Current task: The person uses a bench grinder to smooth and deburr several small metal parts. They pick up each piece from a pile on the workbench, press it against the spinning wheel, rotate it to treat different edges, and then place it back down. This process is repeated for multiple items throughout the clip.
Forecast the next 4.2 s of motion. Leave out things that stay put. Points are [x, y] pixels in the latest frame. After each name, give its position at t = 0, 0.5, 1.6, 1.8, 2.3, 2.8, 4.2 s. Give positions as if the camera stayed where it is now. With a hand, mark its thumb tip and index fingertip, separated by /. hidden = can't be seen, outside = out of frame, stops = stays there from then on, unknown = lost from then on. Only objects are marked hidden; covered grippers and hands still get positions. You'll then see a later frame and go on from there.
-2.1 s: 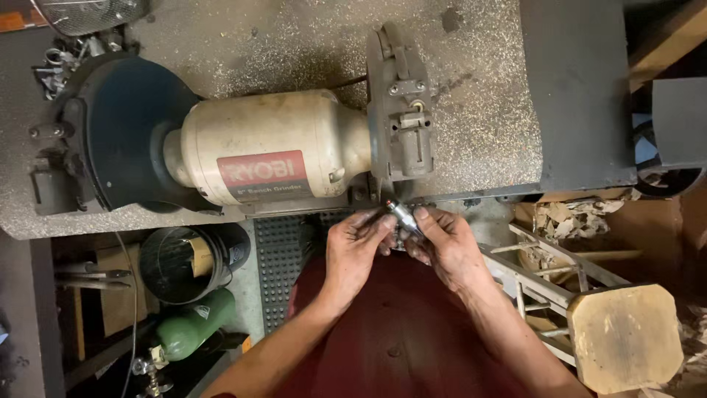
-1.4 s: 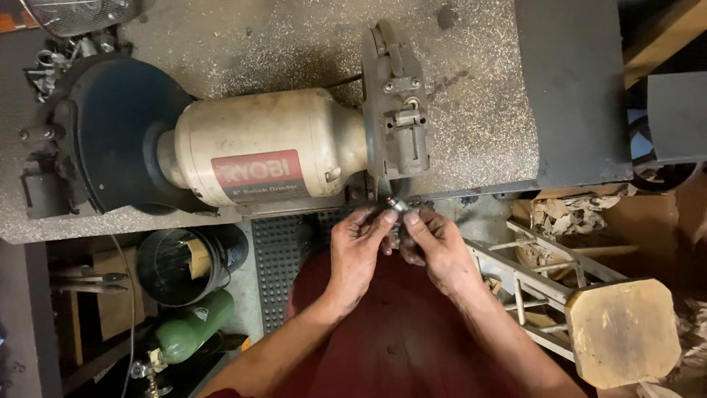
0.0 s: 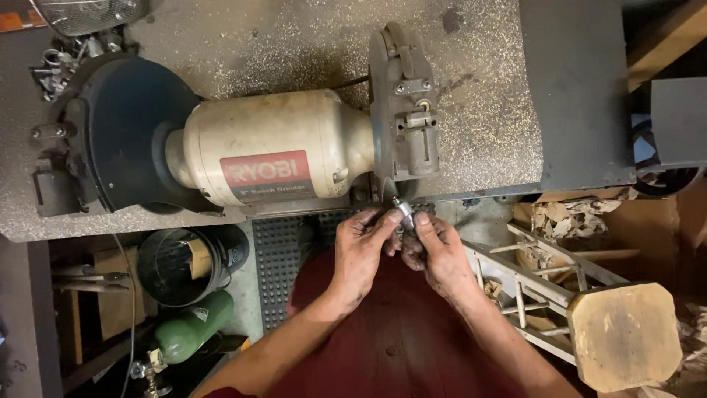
silver cylindrical metal part with red tip: [404, 212] [410, 214] [407, 289] [370, 298] [202, 260] [30, 204] hidden
left hand: [398, 214]/[397, 224] [403, 213]/[403, 217] [407, 307]/[396, 267] [367, 309]/[353, 273] [166, 280]/[158, 247] [13, 201]/[29, 194] [83, 86]/[60, 62]
right hand: [418, 209]/[399, 231] [397, 219]/[404, 228] [422, 277]/[389, 264] [384, 280]/[358, 275] [237, 258]/[228, 231] [74, 229]/[90, 213] [81, 184]/[100, 181]

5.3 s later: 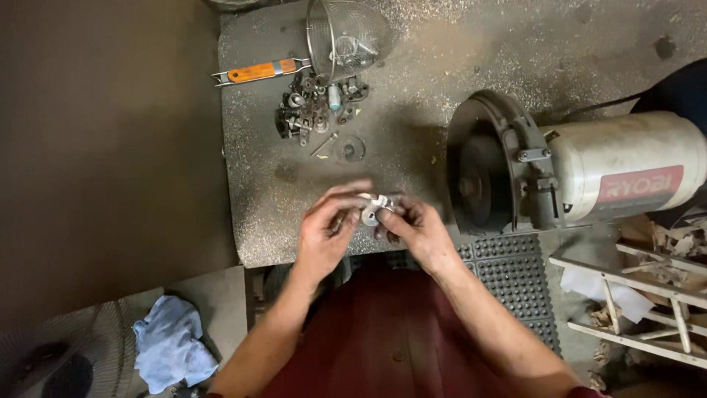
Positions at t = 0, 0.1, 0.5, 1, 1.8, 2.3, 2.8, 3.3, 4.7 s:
flat metal lever plate with hole and hook: [376, 209] [379, 214] [420, 249] [477, 247] [484, 238] [478, 232] [476, 232] [506, 266] [479, 238]
left hand: [361, 209]/[368, 203] [367, 214]/[364, 193] [409, 234]/[416, 231] [462, 236]/[465, 243] [466, 224]/[466, 231] [463, 217]/[466, 226] [460, 218]/[463, 227] [487, 257]/[485, 267] [462, 225]/[463, 232]
right hand: [381, 213]/[376, 207] [392, 222]/[386, 218] [429, 265]/[422, 270] [498, 254]/[491, 262] [503, 246]/[504, 255] [493, 236]/[499, 249] [491, 241]/[493, 250] [537, 278]/[516, 282] [497, 249]/[498, 252]

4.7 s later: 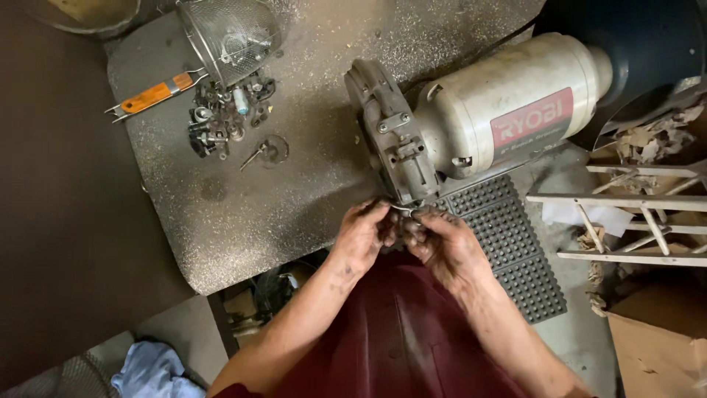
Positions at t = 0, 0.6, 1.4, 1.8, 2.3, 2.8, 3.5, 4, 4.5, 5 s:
flat metal lever plate with hole and hook: [403, 210] [411, 223] [397, 211] [404, 219] [398, 208] [396, 213] [402, 211] [406, 206] [405, 206] [403, 225]
left hand: [387, 201]/[390, 207] [390, 215]/[398, 227] [377, 209]/[383, 212] [380, 219]/[389, 224] [380, 205]/[390, 213] [380, 220]/[379, 223] [401, 213]/[402, 226] [396, 206]/[402, 213] [400, 207]/[402, 218] [403, 234]/[409, 247]
right hand: [418, 217]/[420, 220] [431, 232]/[428, 241] [412, 219]/[409, 222] [421, 224]/[412, 223] [410, 220]/[406, 233] [415, 225]/[419, 243] [407, 229]/[407, 231] [406, 215]/[407, 222] [405, 221]/[403, 227] [410, 246]/[411, 239]

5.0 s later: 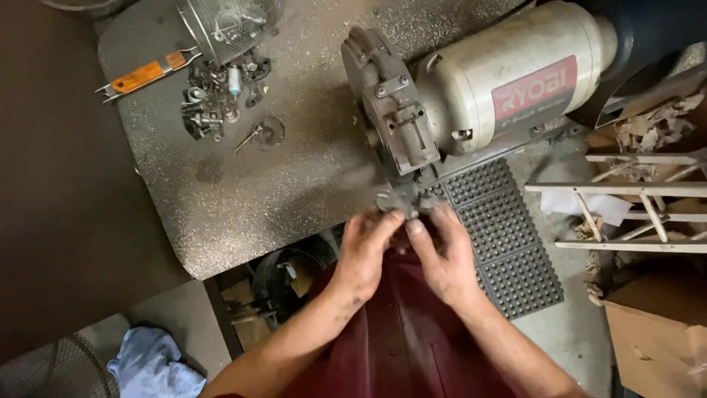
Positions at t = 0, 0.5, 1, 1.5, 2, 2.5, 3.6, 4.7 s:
flat metal lever plate with hole and hook: [402, 200] [397, 185] [398, 183] [390, 186] [387, 187] [393, 196] [392, 187] [401, 198]
left hand: [402, 208]/[409, 222] [394, 187]/[396, 200] [397, 187]/[395, 199] [385, 190]/[382, 198] [389, 193]/[393, 203] [389, 204]/[390, 211] [385, 177]/[383, 192] [385, 198]/[390, 198]
right hand: [409, 221]/[410, 215] [402, 194]/[394, 206] [397, 198]/[392, 206] [388, 197]/[389, 209] [393, 204]/[394, 215] [409, 203]/[399, 216] [407, 192]/[400, 200] [384, 211]/[395, 229]

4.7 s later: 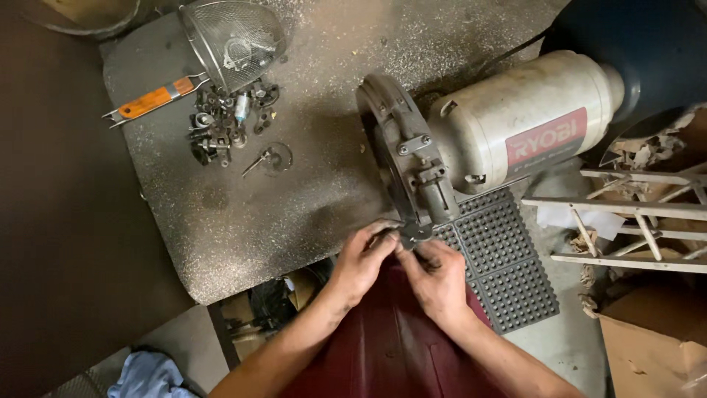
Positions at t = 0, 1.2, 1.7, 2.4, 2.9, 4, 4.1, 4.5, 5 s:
flat metal lever plate with hole and hook: [411, 233] [409, 223] [417, 228] [423, 228] [421, 232] [386, 217] [389, 228] [407, 233] [411, 228]
left hand: [397, 235]/[400, 232] [401, 219]/[410, 228] [407, 227]/[411, 236] [406, 227]/[412, 236] [401, 229]/[407, 239] [366, 214]/[375, 249] [373, 236]/[377, 255] [394, 234]/[400, 238] [401, 226]/[407, 230]
right hand: [394, 247]/[405, 263] [424, 227]/[425, 238] [436, 227]/[435, 243] [425, 235]/[444, 241] [426, 250]/[437, 237] [408, 260]/[396, 248] [412, 268]/[396, 258] [421, 234]/[415, 240] [423, 230]/[416, 233]

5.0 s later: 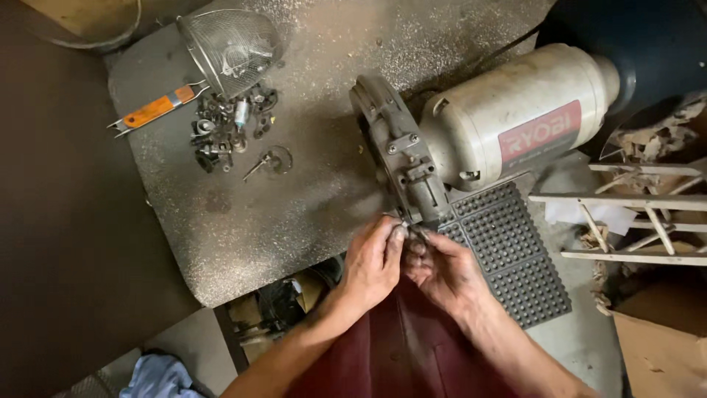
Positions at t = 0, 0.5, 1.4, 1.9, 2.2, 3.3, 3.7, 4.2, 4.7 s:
flat metal lever plate with hole and hook: [410, 231] [424, 244] [436, 262] [428, 234] [432, 233] [423, 227] [441, 246] [430, 244] [414, 237]
left hand: [399, 229]/[405, 233] [408, 254]/[413, 254] [430, 287]/[431, 293] [415, 238]/[422, 248] [421, 243]/[425, 248] [411, 233]/[415, 228] [438, 261]/[438, 259] [415, 258]/[416, 260] [402, 235]/[405, 246]
right hand: [423, 233]/[417, 235] [437, 243]/[436, 248] [445, 253]/[450, 273] [428, 232]/[426, 251] [425, 241]/[425, 250] [420, 238]/[426, 236] [455, 262]/[446, 251] [440, 259]/[433, 270] [422, 242]/[422, 258]

